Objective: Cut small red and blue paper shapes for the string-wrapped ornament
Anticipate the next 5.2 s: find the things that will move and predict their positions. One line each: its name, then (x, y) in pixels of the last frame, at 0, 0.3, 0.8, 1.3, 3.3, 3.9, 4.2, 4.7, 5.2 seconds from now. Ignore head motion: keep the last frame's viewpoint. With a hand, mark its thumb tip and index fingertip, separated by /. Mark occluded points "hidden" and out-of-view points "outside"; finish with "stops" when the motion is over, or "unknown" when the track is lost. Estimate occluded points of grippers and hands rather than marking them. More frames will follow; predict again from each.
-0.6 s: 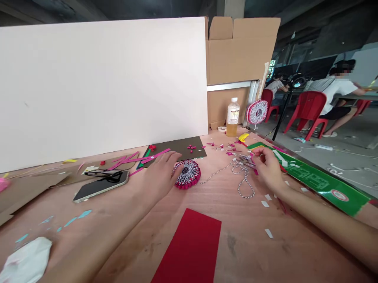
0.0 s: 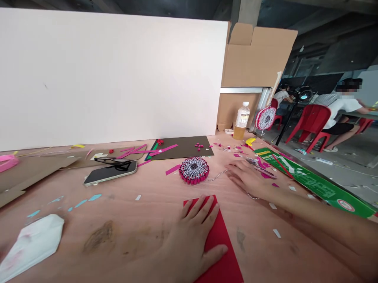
red paper sheet: (217, 240) (216, 239) (216, 227) (200, 214) (201, 230) (212, 183) (197, 166) (183, 164) (171, 161)
pink-handled thread snips: (258, 165) (258, 165) (258, 165) (258, 165) (254, 167) (274, 174) (228, 172) (219, 162) (208, 182)
black-and-white twisted string: (236, 168) (242, 172) (245, 177) (243, 175) (246, 177) stops
left hand: (228, 250)/(223, 206) (228, 254)/(220, 205) (224, 250)/(218, 198) (224, 262)/(245, 248) (191, 231)/(189, 201) (192, 183)/(191, 179) (190, 182)/(187, 174) (184, 180)/(186, 184) (184, 181)/(182, 179)
right hand: (233, 176)/(228, 174) (219, 177)/(220, 182) (218, 191)/(216, 192) (216, 191)/(213, 193) (260, 171)/(261, 170) (269, 172)/(272, 179) (222, 184)/(224, 183) (216, 167)/(214, 175) (204, 185)/(204, 185)

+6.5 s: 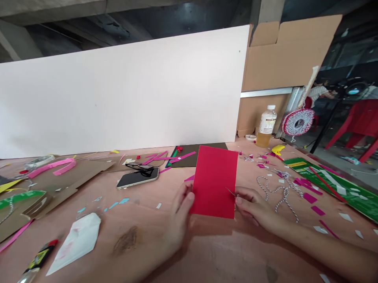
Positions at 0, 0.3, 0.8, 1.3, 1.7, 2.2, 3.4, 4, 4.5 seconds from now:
red paper sheet: (211, 184) (210, 187) (210, 188) (213, 193) (212, 191) (217, 198) (216, 211) (220, 221) (217, 218)
pink-handled thread snips: (236, 196) (232, 196) (233, 196) (232, 198) (232, 194) (231, 193) (225, 195) (231, 202) (231, 200)
right hand: (231, 198)/(228, 205) (228, 199)/(226, 205) (230, 200)/(224, 206) (230, 201)/(224, 206) (229, 194)/(229, 208) (228, 190)/(217, 200) (226, 193)/(219, 199) (232, 210)/(226, 211) (230, 206)/(222, 209)

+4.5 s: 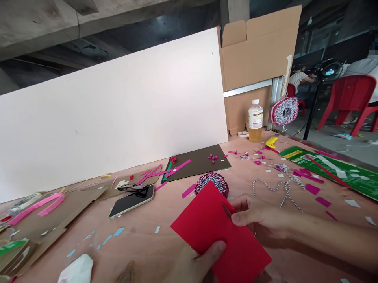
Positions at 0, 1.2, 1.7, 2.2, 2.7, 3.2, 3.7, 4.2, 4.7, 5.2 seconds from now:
red paper sheet: (221, 234) (225, 237) (228, 238) (228, 238) (228, 239) (229, 242) (229, 240) (230, 240) (231, 240) (229, 244)
left hand: (219, 244)/(219, 225) (224, 239)/(221, 219) (226, 244)/(226, 227) (218, 228)/(222, 218) (219, 230)/(222, 218) (219, 230)/(223, 217) (222, 234)/(225, 221) (222, 235)/(225, 222) (223, 235)/(226, 223) (221, 233)/(226, 220)
right hand: (230, 222)/(223, 226) (230, 215)/(222, 213) (230, 211)/(220, 207) (229, 214)/(218, 208) (229, 213)/(220, 207) (229, 211)/(225, 208) (230, 209)/(224, 206) (230, 210)/(223, 206) (229, 211)/(223, 210) (229, 211)/(224, 210)

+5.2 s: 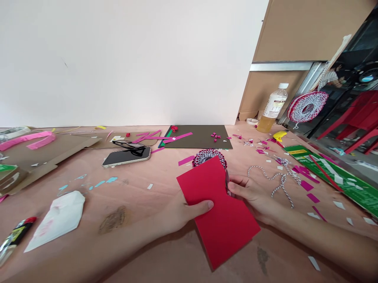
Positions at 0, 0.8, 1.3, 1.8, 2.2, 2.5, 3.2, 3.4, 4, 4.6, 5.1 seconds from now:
red paper sheet: (217, 211) (212, 214) (211, 212) (199, 186) (189, 222) (189, 223) (189, 225) (189, 225) (186, 221) (203, 218) (206, 209)
pink-handled thread snips: (228, 185) (227, 188) (225, 187) (239, 171) (267, 189) (256, 203) (252, 207) (251, 207) (252, 197) (245, 179) (249, 163)
left hand: (212, 201)/(218, 192) (211, 203)/(214, 198) (208, 198)/(212, 193) (194, 184)/(198, 177) (185, 211)/(194, 212) (185, 209)/(193, 210) (186, 213)/(200, 210) (186, 214)/(200, 210) (182, 205)/(193, 209) (199, 211)/(206, 201) (200, 204)/(208, 196)
right hand: (226, 184)/(220, 183) (224, 185)/(217, 185) (225, 184)/(218, 178) (236, 159)/(230, 165) (246, 185)/(239, 187) (244, 202)/(237, 209) (240, 207)/(238, 216) (240, 207)/(235, 214) (240, 195)/(231, 196) (227, 192)/(238, 183) (236, 169)/(244, 166)

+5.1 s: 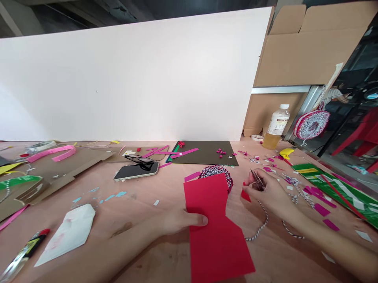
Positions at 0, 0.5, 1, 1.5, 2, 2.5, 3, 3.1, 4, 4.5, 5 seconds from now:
red paper sheet: (215, 230) (214, 211) (221, 224) (225, 213) (230, 207) (230, 208) (230, 208) (230, 208) (228, 200) (223, 208) (218, 206)
pink-handled thread snips: (258, 182) (253, 184) (249, 222) (250, 202) (255, 197) (256, 197) (255, 197) (255, 197) (257, 197) (256, 199) (247, 208)
left hand: (208, 223)/(216, 215) (213, 216)/(213, 225) (217, 231)/(220, 223) (225, 224)/(228, 211) (227, 229)/(229, 200) (227, 228)/(230, 203) (226, 224)/(230, 203) (226, 224)/(230, 204) (222, 215)/(225, 200) (229, 226)/(231, 222) (228, 230)/(228, 225)
right hand: (244, 187)/(253, 185) (246, 185)/(248, 184) (236, 231)/(237, 231) (234, 203)/(242, 210) (240, 197)/(250, 202) (240, 198)/(249, 203) (239, 199)/(249, 202) (238, 199)/(248, 202) (234, 200)/(249, 203) (234, 200)/(242, 207) (229, 219)/(241, 219)

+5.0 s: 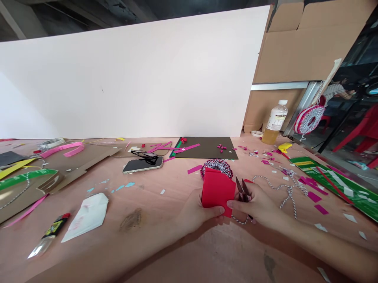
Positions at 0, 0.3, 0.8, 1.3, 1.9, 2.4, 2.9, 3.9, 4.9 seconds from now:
red paper sheet: (218, 191) (215, 189) (220, 188) (228, 191) (218, 185) (203, 171) (211, 173) stops
pink-handled thread snips: (243, 193) (242, 195) (247, 187) (252, 178) (250, 182) (241, 204) (227, 200) (229, 199) (232, 203)
left hand: (227, 210)/(227, 207) (227, 212)/(226, 205) (224, 201)/(225, 206) (221, 195)/(223, 200) (227, 203)/(224, 205) (215, 189)/(217, 191) (220, 198)/(221, 199) (219, 192)/(220, 193) (221, 195)/(223, 194)
right hand: (228, 202)/(238, 202) (227, 211)/(234, 207) (232, 187)/(237, 194) (237, 179)/(239, 184) (236, 175)/(238, 185) (228, 190)/(226, 194) (221, 200)/(220, 206) (223, 192)/(224, 207) (225, 194)/(229, 211)

